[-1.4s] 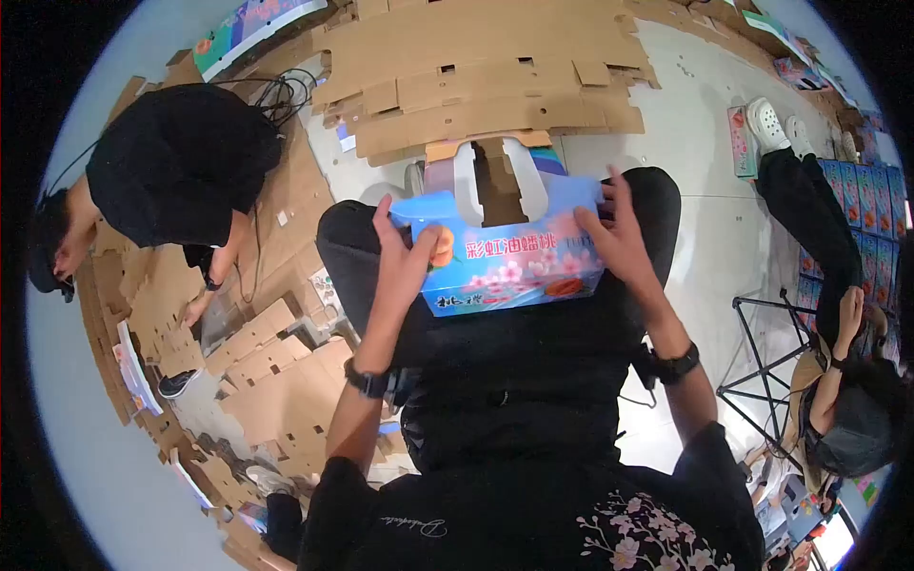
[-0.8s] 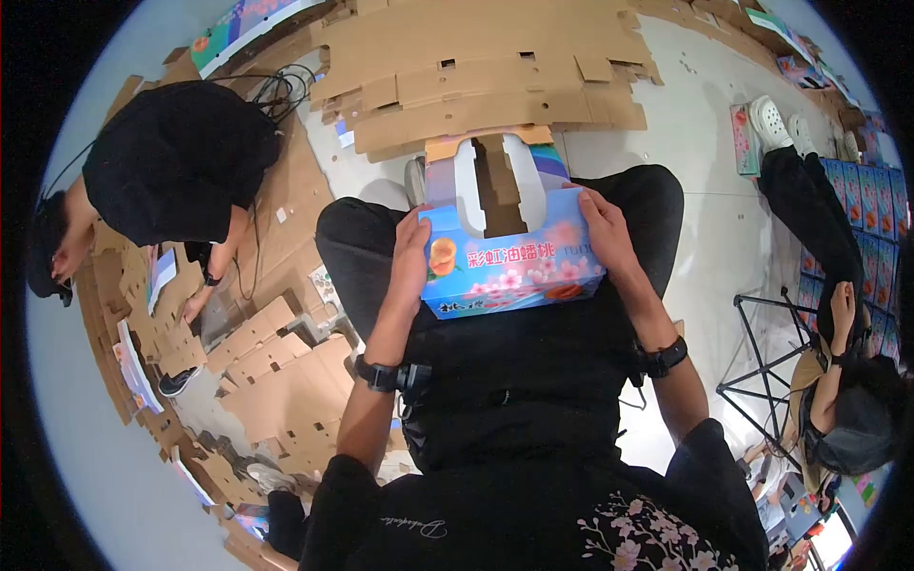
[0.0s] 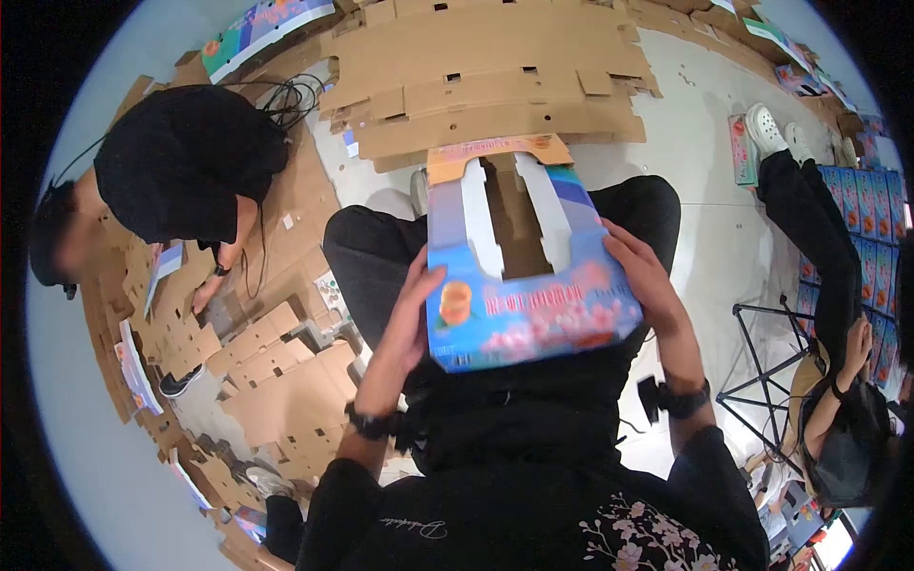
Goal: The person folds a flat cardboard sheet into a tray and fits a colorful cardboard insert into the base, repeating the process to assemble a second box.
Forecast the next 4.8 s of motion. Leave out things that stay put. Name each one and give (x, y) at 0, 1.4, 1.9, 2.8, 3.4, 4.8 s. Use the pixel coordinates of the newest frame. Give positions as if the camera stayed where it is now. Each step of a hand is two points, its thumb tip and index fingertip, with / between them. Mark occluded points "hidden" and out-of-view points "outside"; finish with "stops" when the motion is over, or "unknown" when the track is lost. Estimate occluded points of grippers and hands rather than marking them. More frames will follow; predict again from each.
colorful peach-print cardboard box: (523, 260) (715, 225) (873, 351) stops
colorful peach-print cardboard box: (488, 86) (488, 86) (475, 77) (443, 203) (476, 281) (497, 299)
left hand: (439, 268)/(442, 247) (396, 274)/(397, 266) (390, 265)/(393, 260) (545, 275)/(551, 207) (463, 417)/(446, 359) (460, 391)/(458, 355)
right hand: (605, 239)/(594, 222) (683, 196)/(701, 186) (606, 115)/(617, 119) (431, 469)/(418, 451) (622, 385)/(619, 365) (638, 342)/(667, 257)

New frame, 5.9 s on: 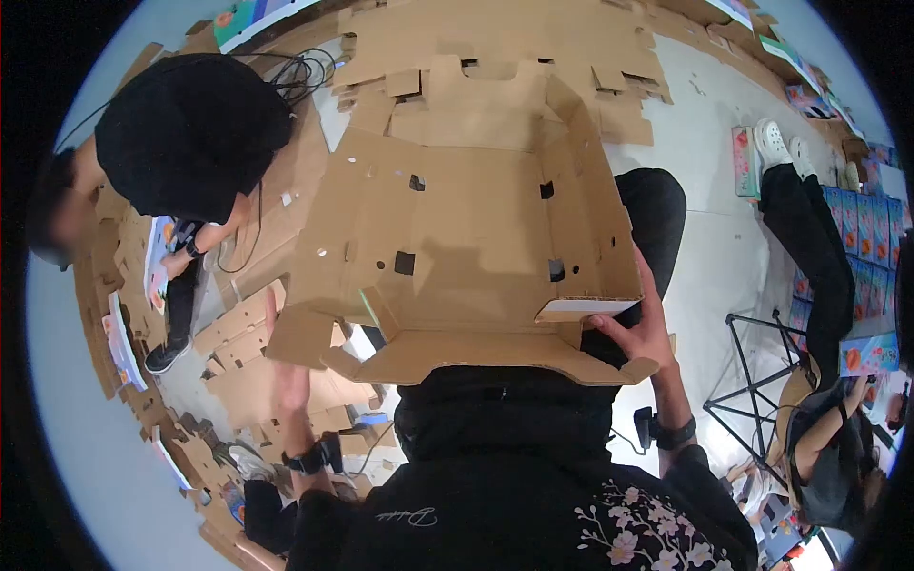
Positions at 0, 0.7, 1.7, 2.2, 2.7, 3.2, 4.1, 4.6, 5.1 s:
colorful peach-print cardboard box: (474, 243) (514, 269) (509, 239) (511, 236) (512, 233) (509, 234) (481, 155) (537, 231) (516, 133)
left hand: (310, 336)/(280, 295) (441, 372)/(460, 346) (455, 298)/(429, 266) (453, 302)/(434, 277) (426, 259)/(434, 242) (428, 255)/(434, 240) (392, 200)/(248, 113) (353, 305)/(356, 164) (325, 60)/(382, 40)
right hand: (590, 319)/(627, 242) (598, 359)/(568, 315) (593, 258)/(583, 252) (640, 232)/(632, 208) (599, 245)/(593, 234) (596, 237)/(589, 227) (626, 318)/(660, 209) (736, 351)/(723, 292) (579, 287)/(645, 158)

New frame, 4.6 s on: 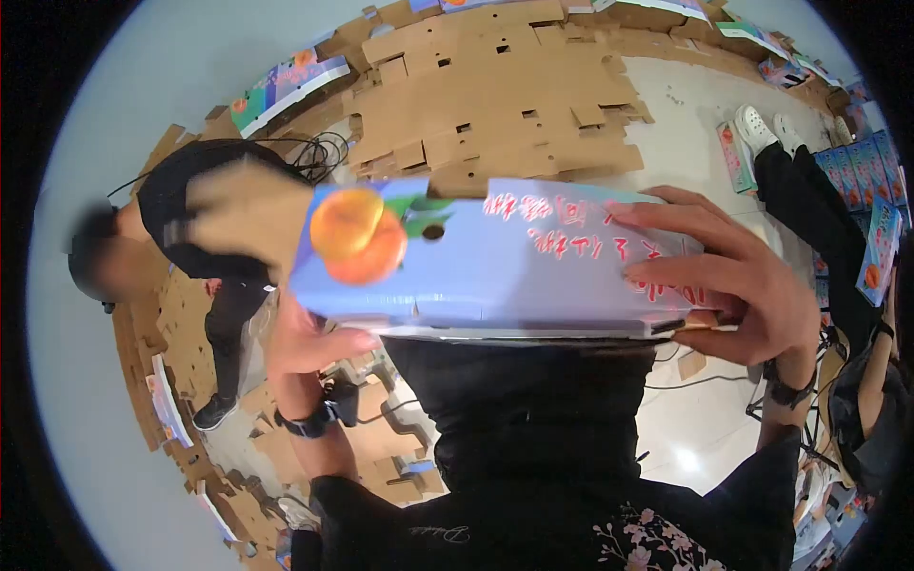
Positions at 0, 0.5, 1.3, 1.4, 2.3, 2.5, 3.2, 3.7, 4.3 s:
colorful peach-print cardboard box: (500, 260) (483, 190) (408, 239) (409, 246) (529, 301) (530, 301) (515, 274) (503, 262) (503, 263)
left hand: (372, 320)/(367, 231) (336, 162)/(372, 140) (478, 198)/(444, 188) (594, 238)/(580, 207) (462, 388)/(431, 345) (430, 382)/(397, 361) (473, 333)/(440, 277) (405, 318)/(403, 274) (436, 264)/(426, 255)
right hand: (694, 321)/(642, 268) (548, 299)/(558, 186) (471, 226)/(471, 196) (467, 218)/(465, 190) (590, 283)/(588, 227) (644, 326)/(654, 285) (591, 324)/(585, 255) (619, 287)/(615, 231) (580, 239)/(577, 224)

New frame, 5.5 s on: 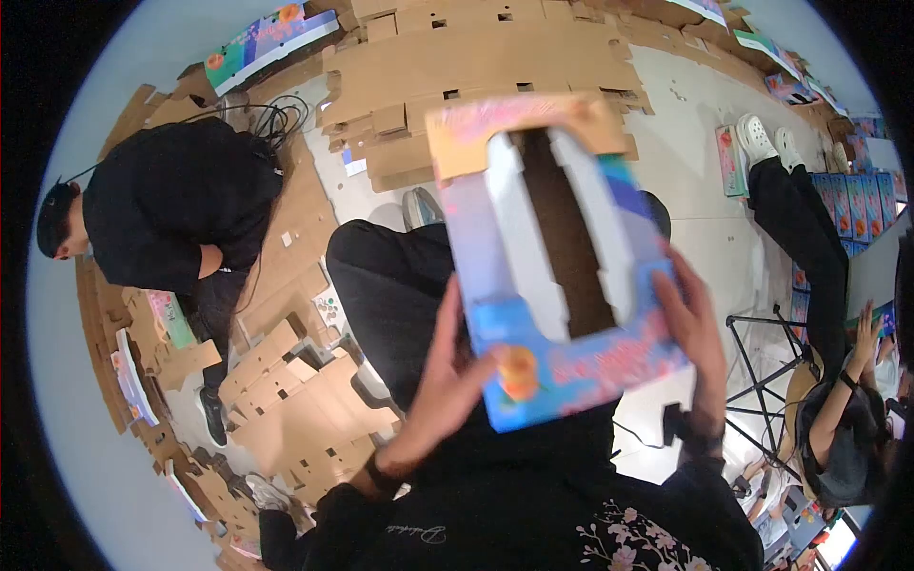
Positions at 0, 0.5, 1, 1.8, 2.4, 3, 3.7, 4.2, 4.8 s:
colorful peach-print cardboard box: (554, 257) (688, 242) (714, 235) (723, 251) stops
colorful peach-print cardboard box: (483, 79) (483, 79) (483, 79) (472, 77) (481, 180) (487, 301) (494, 287) (487, 282) (491, 270)
left hand: (502, 348)/(462, 276) (637, 385)/(650, 342) (376, 304)/(374, 288) (384, 289)/(385, 283) (546, 321)/(543, 274) (472, 439)/(455, 405) (443, 391)/(425, 358) (438, 394)/(426, 363) (431, 386)/(424, 361)
right hand: (657, 279)/(658, 246) (671, 275)/(717, 238) (704, 247)/(731, 236) (605, 122)/(616, 124) (557, 438)/(534, 428) (624, 358)/(637, 331) (674, 323)/(672, 285) (695, 291)/(669, 266) (667, 319)/(662, 302)

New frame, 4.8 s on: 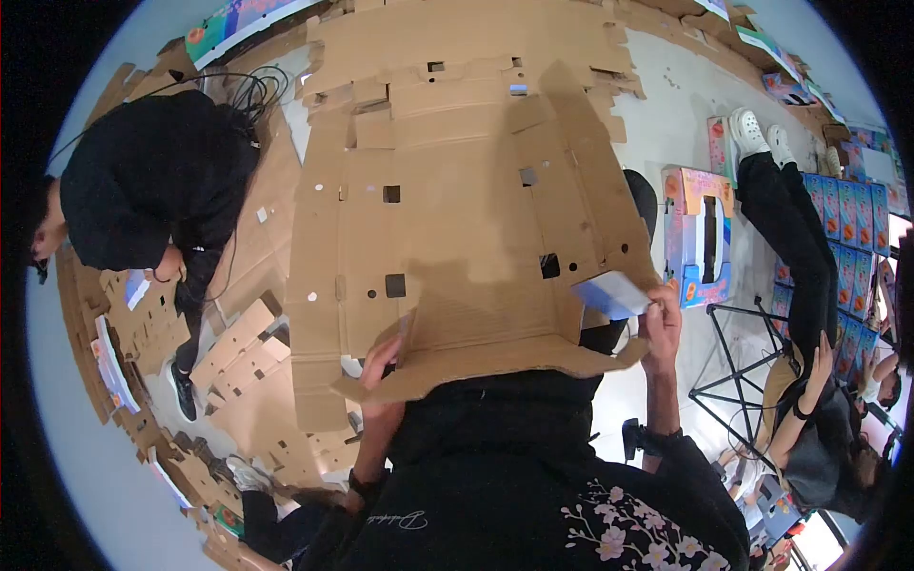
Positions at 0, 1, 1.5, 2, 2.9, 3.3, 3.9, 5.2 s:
colorful peach-print cardboard box: (468, 250) (471, 248) (494, 265) (491, 247) (491, 246) (493, 244) (465, 209) (495, 241)
left hand: (406, 367)/(398, 342) (397, 337)/(377, 289) (413, 404)/(444, 338) (417, 293)/(400, 259) (404, 281)/(411, 248) (414, 280)/(411, 253) (304, 230)/(274, 174) (405, 243)/(440, 228)
right hand: (649, 307)/(645, 288) (573, 324)/(591, 253) (602, 377)/(559, 322) (579, 262)/(583, 237) (580, 254)/(571, 233) (561, 264)/(559, 240) (651, 355)/(642, 277) (589, 168)/(566, 189)

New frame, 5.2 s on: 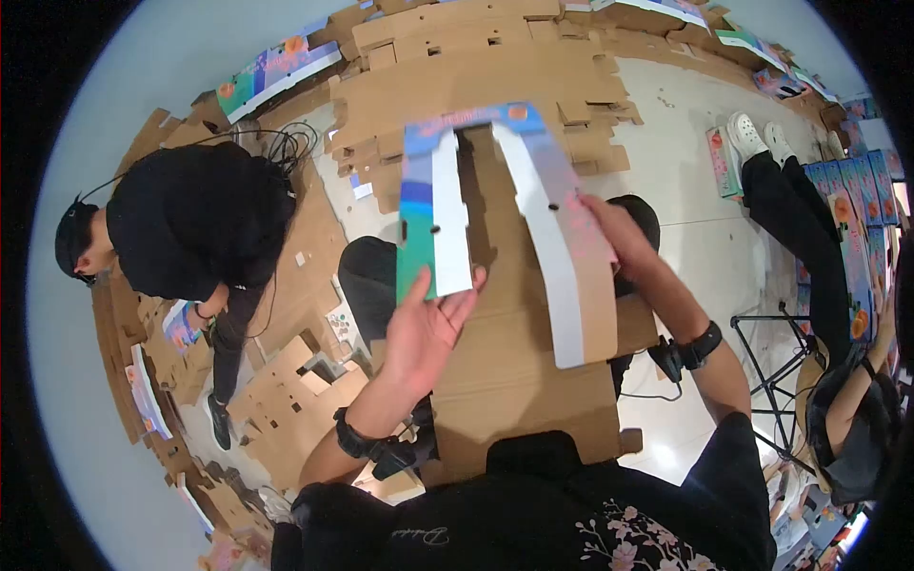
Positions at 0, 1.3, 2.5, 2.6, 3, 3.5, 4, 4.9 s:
colorful peach-print cardboard box: (503, 264) (507, 305) (495, 268) (494, 264) (495, 267) (495, 266) (497, 265) (702, 248)
left hand: (424, 267)/(455, 256) (391, 320)/(390, 309) (426, 345)/(413, 284) (423, 340)/(400, 277) (434, 255)/(442, 251) (432, 265)/(439, 254) (441, 276)/(440, 259) (401, 306)/(392, 282)
right hand: (580, 192)/(565, 215) (622, 335)/(626, 289) (597, 303)/(590, 251) (603, 287)/(604, 229) (563, 239)/(554, 226) (558, 229)/(555, 231) (561, 242)/(564, 218) (699, 276)/(723, 262)

